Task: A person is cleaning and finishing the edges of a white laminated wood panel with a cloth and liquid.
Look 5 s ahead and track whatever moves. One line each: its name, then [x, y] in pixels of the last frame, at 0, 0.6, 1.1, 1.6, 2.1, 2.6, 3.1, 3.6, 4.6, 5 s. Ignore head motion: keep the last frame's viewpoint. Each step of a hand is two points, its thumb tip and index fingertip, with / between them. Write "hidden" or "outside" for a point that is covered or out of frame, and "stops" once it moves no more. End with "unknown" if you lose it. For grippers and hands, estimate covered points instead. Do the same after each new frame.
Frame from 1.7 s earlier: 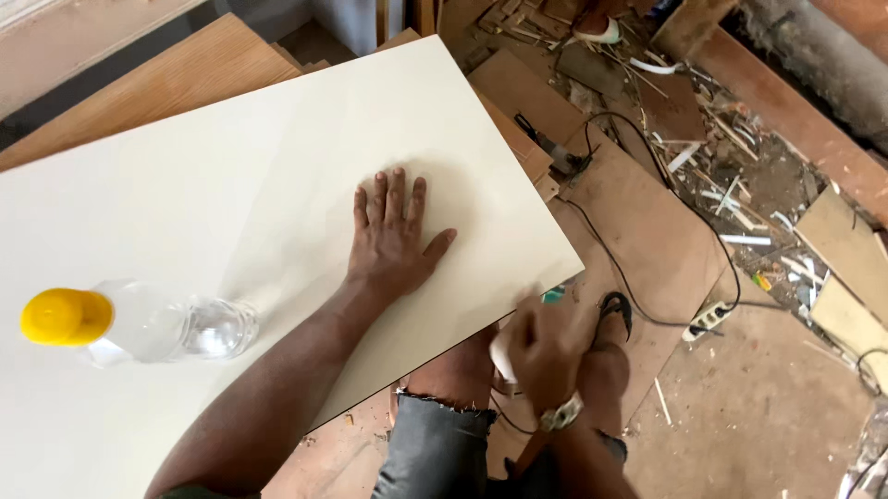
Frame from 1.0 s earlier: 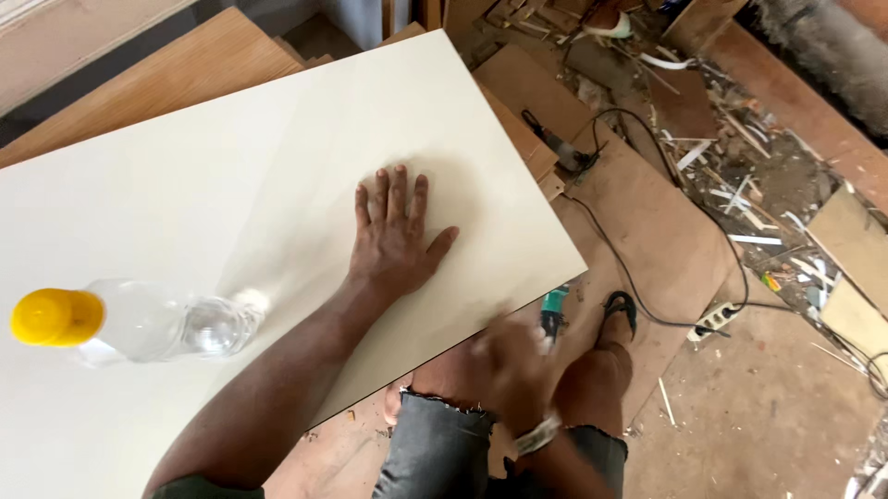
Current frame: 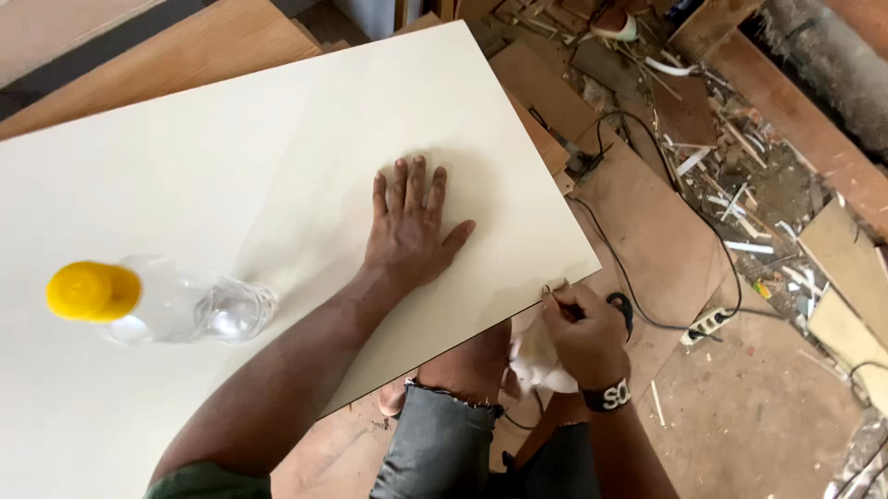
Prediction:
off-white cleaning cloth: [538, 360] [573, 323] [594, 325] [543, 331] [507, 339] [538, 357] [523, 361] [483, 347] [524, 437] [534, 396]
left hand: [472, 223]/[440, 173] [467, 223]/[438, 166] [471, 223]/[439, 167] [469, 224]/[441, 166] [470, 226]/[440, 169] [472, 227]/[442, 178] [456, 203]/[443, 176] [461, 210]/[443, 177] [493, 312]/[494, 215] [491, 275]/[489, 218]
right hand: [528, 297]/[529, 301] [503, 322]/[547, 303] [561, 296]/[557, 311] [478, 341]/[490, 324] [532, 311]/[521, 319] [561, 282]/[550, 306] [503, 250]/[498, 242] [478, 308]/[468, 290] [548, 422]/[539, 417] [566, 371]/[552, 373]

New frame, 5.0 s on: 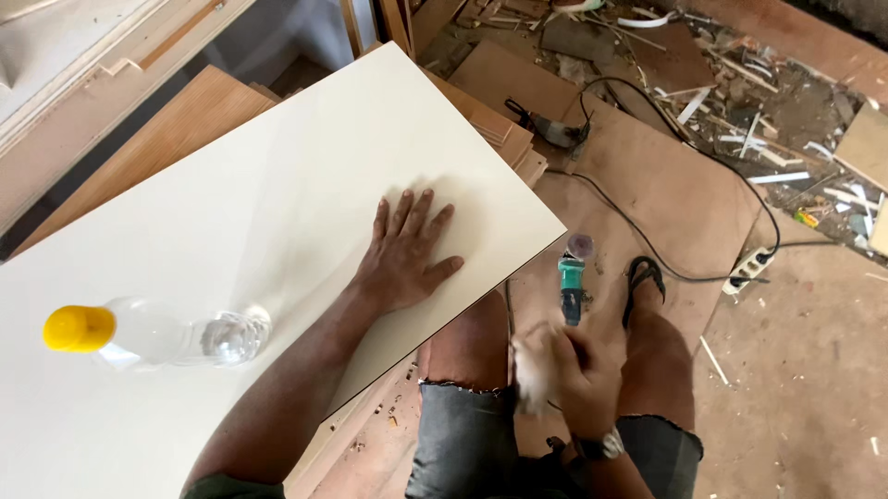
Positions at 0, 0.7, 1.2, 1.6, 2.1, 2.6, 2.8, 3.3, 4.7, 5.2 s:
off-white cleaning cloth: [536, 367] [492, 303] [462, 307] [547, 292] [544, 299] [525, 348] [556, 367] [515, 323] [457, 348] [452, 356]
left hand: [459, 260]/[449, 208] [466, 261]/[451, 213] [463, 264]/[450, 215] [444, 239]/[451, 211] [440, 237]/[446, 211] [454, 265]/[469, 245] [423, 229]/[436, 213] [451, 240]/[431, 198] [463, 236]/[444, 191] [464, 235]/[444, 191]
right hand: [559, 336]/[551, 342] [497, 298]/[492, 291] [466, 316]/[462, 302] [470, 290]/[457, 265] [475, 276]/[469, 266] [538, 345]/[532, 338] [591, 355]/[579, 347] [533, 314]/[530, 306] [471, 316]/[471, 320] [494, 320]/[477, 307]

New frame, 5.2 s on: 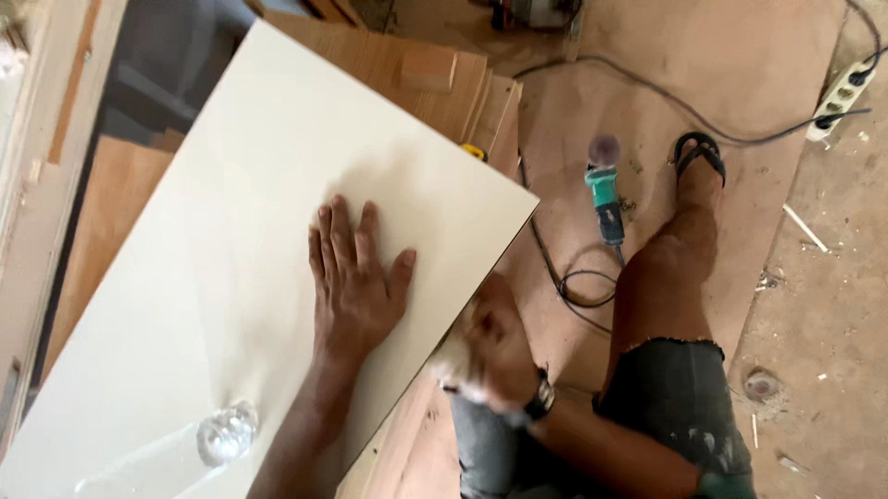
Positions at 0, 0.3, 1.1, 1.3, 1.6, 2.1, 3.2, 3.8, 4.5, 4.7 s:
off-white cleaning cloth: [457, 366] [466, 350] [469, 333] [453, 347] [473, 324] [464, 335] [520, 259] [503, 271] [494, 274] [516, 230]
left hand: [409, 252]/[368, 207] [408, 252]/[366, 206] [413, 253]/[367, 211] [412, 249]/[369, 207] [412, 252]/[368, 208] [407, 256]/[365, 210] [510, 220]/[511, 169] [513, 174]/[492, 178] [517, 161]/[491, 169] [515, 167]/[487, 181]
right hand: [494, 311]/[471, 302] [488, 292]/[495, 308] [488, 303]/[485, 318] [465, 331]/[465, 332] [508, 275]/[508, 266] [481, 317]/[471, 319] [542, 259]/[540, 260] [506, 268]/[508, 279] [507, 249]/[508, 271] [516, 237]/[515, 249]

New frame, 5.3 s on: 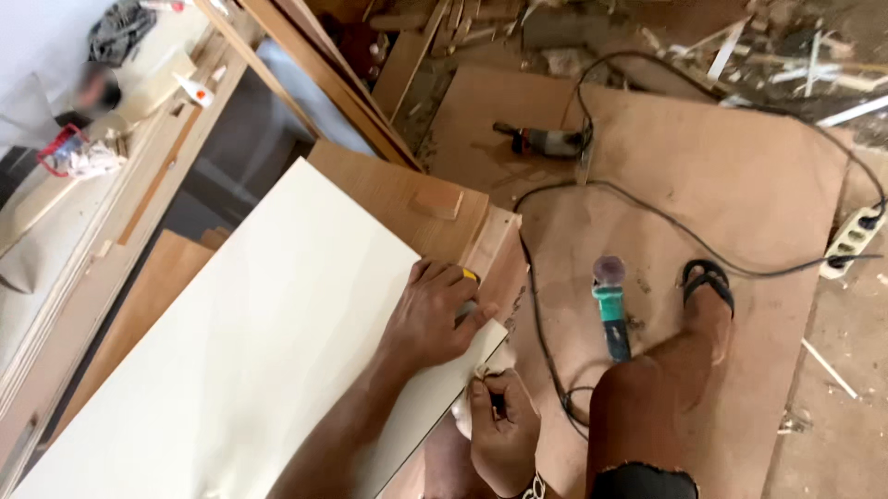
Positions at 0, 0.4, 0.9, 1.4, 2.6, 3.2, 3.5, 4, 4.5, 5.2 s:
off-white cleaning cloth: [469, 399] [487, 375] [487, 389] [484, 385] [487, 365] [513, 351] [523, 366] [491, 388] [488, 384] [494, 391]
right hand: [483, 367]/[479, 383] [502, 353]/[500, 366] [505, 352]/[500, 362] [504, 350]/[501, 355] [499, 352]/[497, 371] [540, 303]/[530, 312] [557, 330]/[545, 326] [499, 352]/[502, 345] [500, 366]/[502, 364] [502, 351]/[499, 352]

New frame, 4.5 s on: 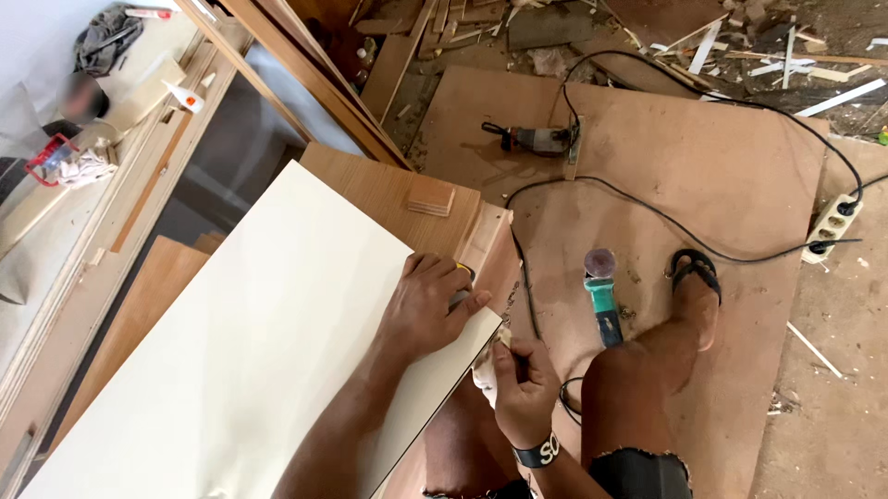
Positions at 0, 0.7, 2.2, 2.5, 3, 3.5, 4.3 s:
off-white cleaning cloth: [487, 371] [493, 378] [605, 341] [631, 370] [522, 359] [535, 373] outside
left hand: [488, 294]/[461, 301] [487, 289]/[458, 300] [506, 334]/[497, 312] [501, 339]/[496, 316] outside/[393, 455] [450, 493]/[412, 444] outside
right hand: [499, 353]/[500, 352] [499, 339]/[497, 340] [645, 289]/[643, 299] [682, 318]/[677, 323] [488, 290]/[493, 289] [486, 308]/[499, 301] [405, 461]/[404, 458]

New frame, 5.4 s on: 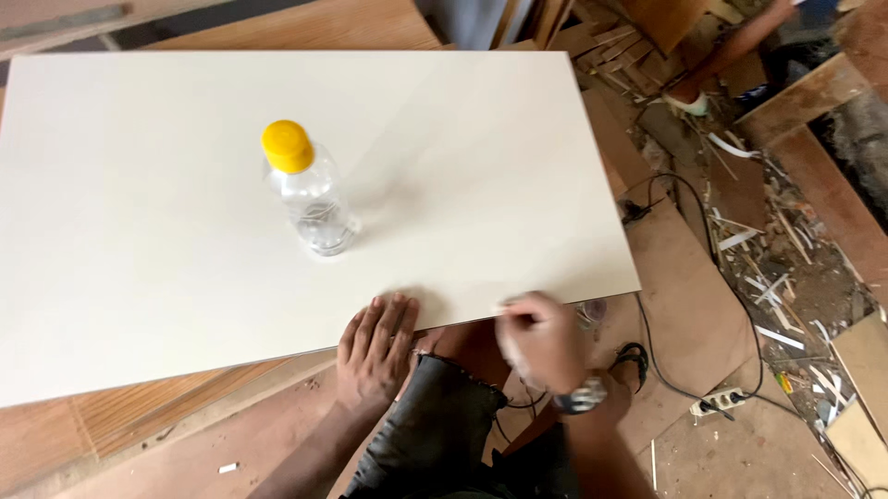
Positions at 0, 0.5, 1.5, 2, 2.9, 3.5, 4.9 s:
off-white cleaning cloth: [516, 349] [609, 369] [569, 403] [617, 353] [577, 108] [617, 204] [605, 158]
left hand: [435, 334]/[412, 304] [478, 356]/[499, 309] [575, 136]/[577, 87] [631, 231]/[622, 177] [577, 225]/[557, 168] [582, 228]/[563, 170] [582, 229]/[564, 170]
right hand: [504, 313]/[506, 306] [641, 313]/[639, 333] [591, 378]/[587, 384] [652, 321]/[643, 320] [564, 60]/[568, 68] [606, 182]/[612, 194] [598, 148]/[592, 160]

